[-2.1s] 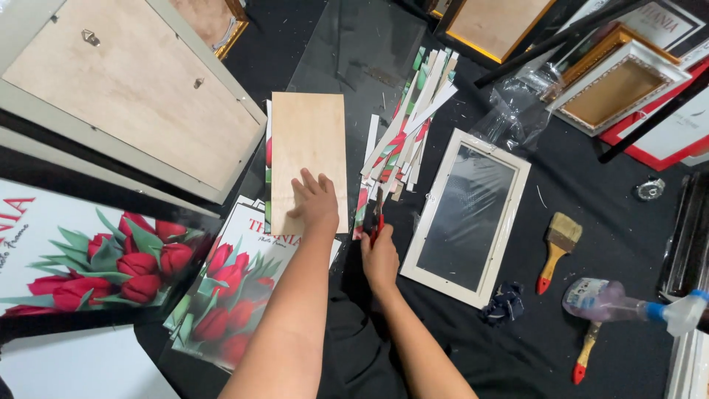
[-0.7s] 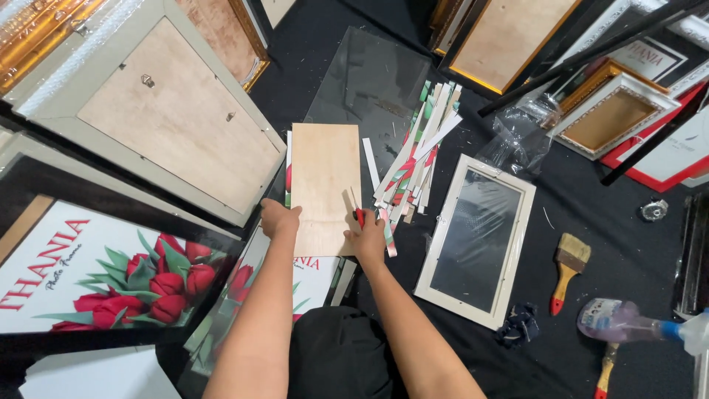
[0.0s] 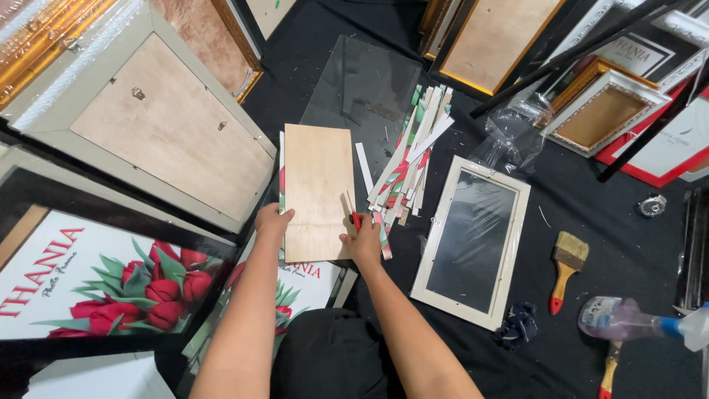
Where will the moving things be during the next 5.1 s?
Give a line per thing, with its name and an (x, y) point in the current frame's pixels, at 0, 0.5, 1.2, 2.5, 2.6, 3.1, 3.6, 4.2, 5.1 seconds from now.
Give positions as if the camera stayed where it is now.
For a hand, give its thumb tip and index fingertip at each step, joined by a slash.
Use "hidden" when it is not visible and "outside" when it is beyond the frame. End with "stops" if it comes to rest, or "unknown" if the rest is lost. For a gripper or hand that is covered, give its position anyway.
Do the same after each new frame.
plywood backing board with tulip print sheet: (319, 193) (331, 204) (328, 205) (332, 210) (325, 206) (321, 201) stops
red utility knife: (354, 217) (382, 199) (395, 225) (385, 219) (376, 212) (362, 197) (362, 193) (371, 182) (400, 195)
left hand: (293, 211)/(283, 209) (322, 194)/(328, 192) (283, 206)/(222, 190) (298, 210)/(291, 202) (293, 203)/(286, 197) (291, 195)/(279, 183) (326, 229)/(333, 190) (325, 229)/(333, 192) (321, 239)/(332, 195)
right hand: (340, 233)/(359, 217) (380, 199)/(378, 175) (391, 234)/(386, 213) (365, 222)/(370, 214) (357, 215)/(362, 208) (348, 203)/(357, 199) (355, 201)/(358, 197) (373, 191)/(375, 185) (391, 205)/(408, 201)

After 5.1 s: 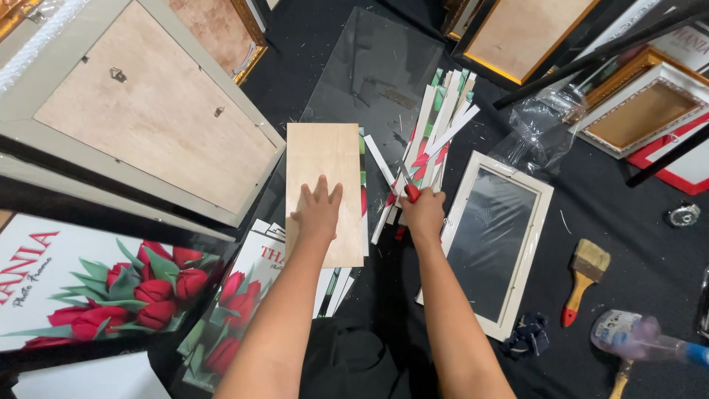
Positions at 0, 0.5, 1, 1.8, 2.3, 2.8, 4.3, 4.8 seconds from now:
red utility knife: (411, 191) (401, 222) (436, 162) (359, 145) (358, 147) (358, 162) (358, 143) (358, 156)
white paper strip: (379, 160) (391, 172) hidden hidden hidden hidden hidden hidden
right hand: (401, 201)/(419, 198) (387, 232)/(400, 225) (429, 170)/(443, 168) (357, 157)/(361, 158) (361, 159)/(361, 162) (358, 175)/(360, 180) (356, 149)/(361, 159) (359, 166)/(364, 171)

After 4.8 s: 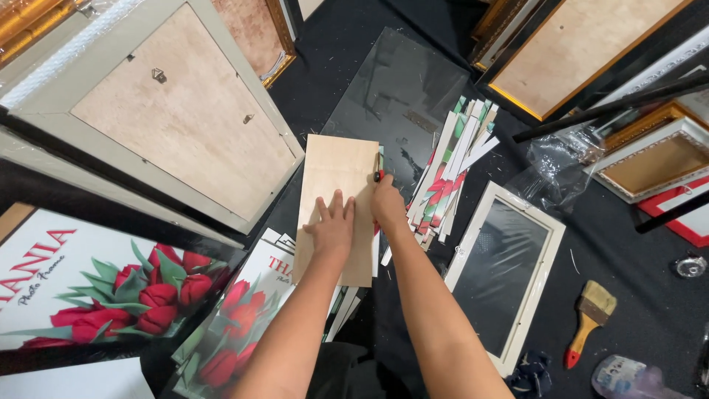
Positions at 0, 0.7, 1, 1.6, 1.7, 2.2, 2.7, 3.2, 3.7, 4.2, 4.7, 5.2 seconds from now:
red utility knife: (379, 174) (378, 225) (380, 248) (399, 179) (390, 170) (382, 166) (380, 192) (380, 233) (385, 165) (380, 184) (403, 208) (402, 176)
right hand: (379, 185)/(382, 189) (377, 238)/(376, 242) (377, 262)/(379, 267) (388, 189)/(395, 191) (385, 178)/(389, 185) (380, 174)/(382, 179) (379, 202)/(380, 207) (379, 244)/(380, 249) (383, 172)/(386, 179) (380, 194)/(381, 199) (392, 220)/(399, 225) (384, 186)/(400, 187)

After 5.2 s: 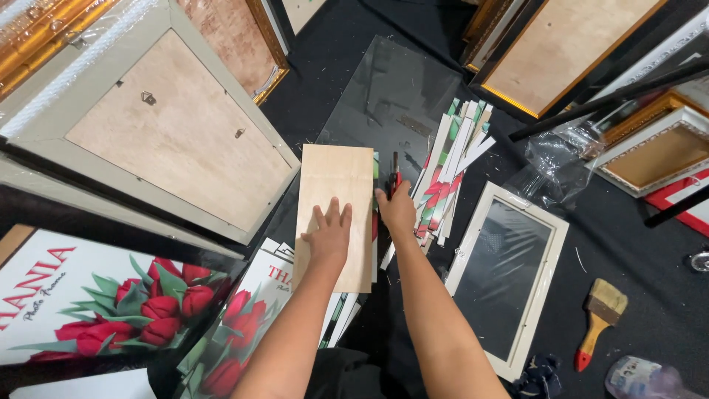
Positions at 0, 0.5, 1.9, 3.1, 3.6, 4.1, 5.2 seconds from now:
red utility knife: (395, 180) (377, 169) (376, 169) (384, 180) (378, 168) (374, 195) (392, 176)
right hand: (378, 191)/(394, 191) (376, 178)/(382, 184) (373, 176)/(378, 184) (378, 190)/(382, 195) (374, 176)/(380, 183) (372, 209)/(374, 211) (387, 191)/(394, 190)

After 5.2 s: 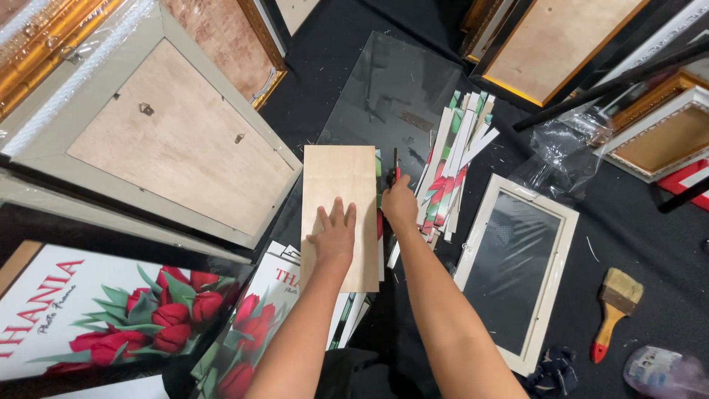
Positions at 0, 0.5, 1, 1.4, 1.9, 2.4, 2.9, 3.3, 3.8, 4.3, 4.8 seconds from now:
red utility knife: (395, 173) (377, 168) (387, 176) (378, 169) (384, 234) (397, 176) (393, 171) (379, 163) (376, 188) (397, 175) (393, 174)
right hand: (391, 189)/(397, 188) (376, 179)/(381, 183) (384, 184)/(388, 191) (377, 179)/(382, 183) (382, 246)/(385, 251) (380, 192)/(398, 190) (384, 184)/(395, 186) (381, 171)/(385, 176) (377, 199)/(378, 203) (381, 188)/(396, 190) (388, 189)/(396, 190)

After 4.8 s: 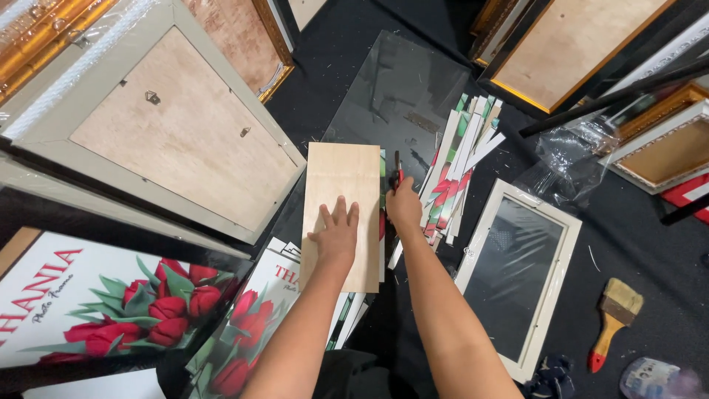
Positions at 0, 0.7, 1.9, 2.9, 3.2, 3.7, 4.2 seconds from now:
red utility knife: (398, 175) (381, 184) (393, 192) (382, 229) (382, 241) (383, 263) (385, 292)
right hand: (392, 191)/(399, 192) (380, 192)/(383, 199) (385, 201)/(391, 210) (381, 241)/(382, 245) (381, 255)/(382, 259) (381, 279)/(384, 283) (382, 311)/(386, 312)

